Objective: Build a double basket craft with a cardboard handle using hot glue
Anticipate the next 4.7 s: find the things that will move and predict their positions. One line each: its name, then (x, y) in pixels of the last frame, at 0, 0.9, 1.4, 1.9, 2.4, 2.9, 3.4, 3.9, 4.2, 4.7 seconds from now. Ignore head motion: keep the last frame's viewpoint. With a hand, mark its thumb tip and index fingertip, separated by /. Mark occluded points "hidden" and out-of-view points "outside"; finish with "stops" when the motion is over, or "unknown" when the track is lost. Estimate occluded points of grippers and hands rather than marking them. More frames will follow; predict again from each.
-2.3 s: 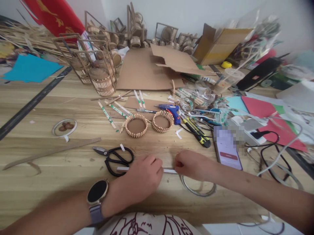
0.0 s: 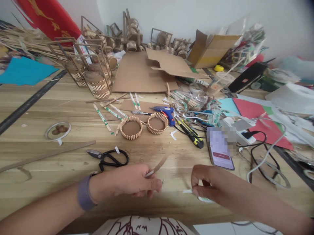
cardboard strip with white tape pieces: (153, 171) (159, 181) (138, 171) stops
roll of white double-sided tape: (205, 195) (196, 186) (201, 187) (196, 191) (194, 193) (194, 195) (194, 195) (199, 199) (201, 201) (207, 197)
left hand: (166, 186)/(155, 194) (155, 179)/(151, 183) (159, 193)/(160, 188) (159, 195)/(162, 187) (159, 195)/(163, 186) (159, 196)/(164, 185) (160, 196)/(164, 186) (166, 193)/(163, 194) (166, 193)/(163, 194) (166, 190)/(167, 188)
right hand: (193, 187)/(194, 194) (177, 182)/(178, 186) (181, 175)/(184, 180) (174, 177)/(179, 179) (173, 174)/(178, 182) (174, 175)/(180, 182) (174, 175)/(180, 183) (174, 175)/(184, 183) (178, 177)/(185, 184) (184, 178)/(189, 183)

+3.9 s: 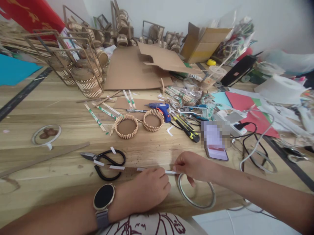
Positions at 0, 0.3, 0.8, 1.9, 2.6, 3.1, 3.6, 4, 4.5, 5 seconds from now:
cardboard strip with white tape pieces: (135, 169) (134, 169) (135, 170) (169, 169) (90, 176) (81, 169) hidden hidden hidden hidden
roll of white double-sided tape: (196, 191) (198, 193) (204, 189) (192, 179) hidden hidden (171, 170) (169, 170) (169, 143) hidden
left hand: (165, 189)/(162, 190) (165, 189)/(161, 190) (164, 186)/(166, 184) (166, 169)/(167, 170) (167, 168)/(166, 177) (148, 136)/(149, 143) (160, 174)/(161, 181) (159, 180)/(158, 189) (171, 160)/(171, 170) (175, 166)/(179, 172)
right hand: (171, 171)/(182, 178) (176, 172)/(183, 179) (182, 173)/(187, 177) (184, 168)/(185, 175) (189, 169)/(182, 173) (186, 163)/(181, 169) (183, 152)/(178, 157) (169, 160)/(160, 147) (165, 156)/(158, 149) (165, 149)/(159, 133)

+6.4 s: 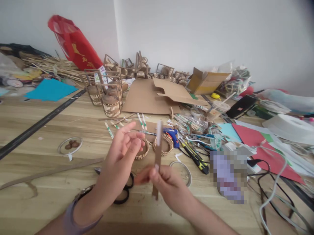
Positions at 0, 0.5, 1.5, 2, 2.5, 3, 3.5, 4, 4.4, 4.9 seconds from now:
cardboard strip with white tape pieces: (158, 160) (121, 141) (132, 161) (152, 150) (145, 153) stops
black scissors: (118, 184) (118, 184) (169, 182) (176, 169) (167, 173) (162, 176) (162, 180) stops
left hand: (139, 139)/(137, 128) (122, 153)/(125, 158) (135, 156)/(132, 146) (157, 167)/(160, 149) (149, 159)/(142, 138) (150, 161)/(142, 138) (150, 163)/(144, 138) (150, 164)/(144, 139) (151, 164)/(144, 139) (147, 156)/(146, 168)
right hand: (149, 168)/(133, 183) (132, 162)/(126, 154) (171, 194)/(160, 164) (161, 172)/(164, 157) (172, 193)/(157, 172) (163, 198)/(154, 185) (168, 199)/(151, 185) (167, 196)/(152, 188) (167, 197)/(151, 191) (164, 195)/(152, 188)

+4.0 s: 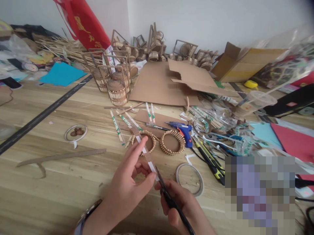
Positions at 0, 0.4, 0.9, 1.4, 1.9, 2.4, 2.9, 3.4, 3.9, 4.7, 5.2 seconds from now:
cardboard strip with white tape pieces: (146, 154) (147, 155) (148, 156) (149, 159) (150, 160) (154, 161) (159, 161) (156, 164) (152, 165) (153, 164) (156, 165)
black scissors: (166, 194) (166, 194) (166, 193) (166, 197) (166, 197) (169, 198) (171, 197) (170, 198) (168, 200) (169, 201) (171, 202)
left hand: (153, 170)/(149, 138) (154, 170)/(148, 138) (149, 160)/(148, 172) (153, 167)/(148, 182) (154, 167)/(150, 182) (159, 172)/(156, 187) (171, 184)/(162, 194) (159, 164)/(152, 182) (153, 163)/(150, 174) (160, 169)/(154, 180) (162, 172)/(156, 184)
right hand: (171, 219)/(154, 193) (170, 217)/(153, 194) (167, 217)/(154, 192) (170, 229)/(153, 194) (167, 222)/(155, 198) (175, 223)/(155, 197) (170, 216)/(158, 194) (174, 226)/(156, 196) (171, 229)/(155, 198) (169, 227)/(155, 199) (173, 223)/(155, 201)

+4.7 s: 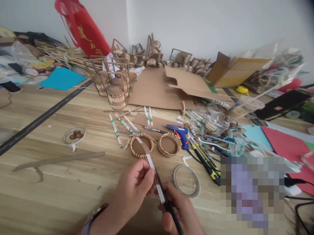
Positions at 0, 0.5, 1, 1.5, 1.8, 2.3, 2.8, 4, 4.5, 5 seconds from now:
cardboard strip with white tape pieces: (151, 164) (153, 166) (153, 166) (153, 167) (154, 168) (156, 171) (155, 171) (152, 166) (154, 167) (157, 167)
left hand: (157, 168)/(152, 180) (159, 172)/(154, 184) (159, 170)/(154, 183) (158, 170)/(153, 184) (158, 170)/(153, 185) (161, 176)/(155, 189) (157, 173)/(152, 186) (157, 167)/(150, 182) (159, 172)/(153, 186) (162, 175)/(156, 189)
right hand: (166, 224)/(153, 201) (170, 219)/(153, 201) (171, 224)/(157, 204) (170, 222)/(155, 202) (170, 226)/(159, 207) (174, 223)/(157, 205) (170, 225)/(156, 205) (167, 225)/(156, 208) (168, 224)/(155, 207) (169, 217)/(155, 204)

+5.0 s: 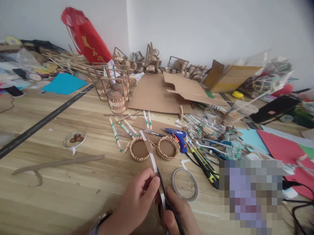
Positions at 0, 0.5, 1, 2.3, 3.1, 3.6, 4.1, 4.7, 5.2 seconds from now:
cardboard strip with white tape pieces: (156, 170) (153, 170) (155, 172) (153, 175) (153, 180) (157, 182) (159, 183) (156, 185) (157, 187)
left hand: (161, 177)/(155, 192) (155, 171)/(150, 185) (157, 176)/(153, 190) (157, 175)/(150, 189) (154, 171)/(148, 184) (156, 176)/(151, 189) (159, 179)/(155, 194) (154, 171)/(149, 183) (154, 173)/(151, 185)
right hand: (167, 218)/(154, 207) (164, 225)/(154, 208) (167, 222)/(154, 207) (166, 231)/(155, 209) (164, 230)/(154, 210) (163, 227)/(153, 209) unknown

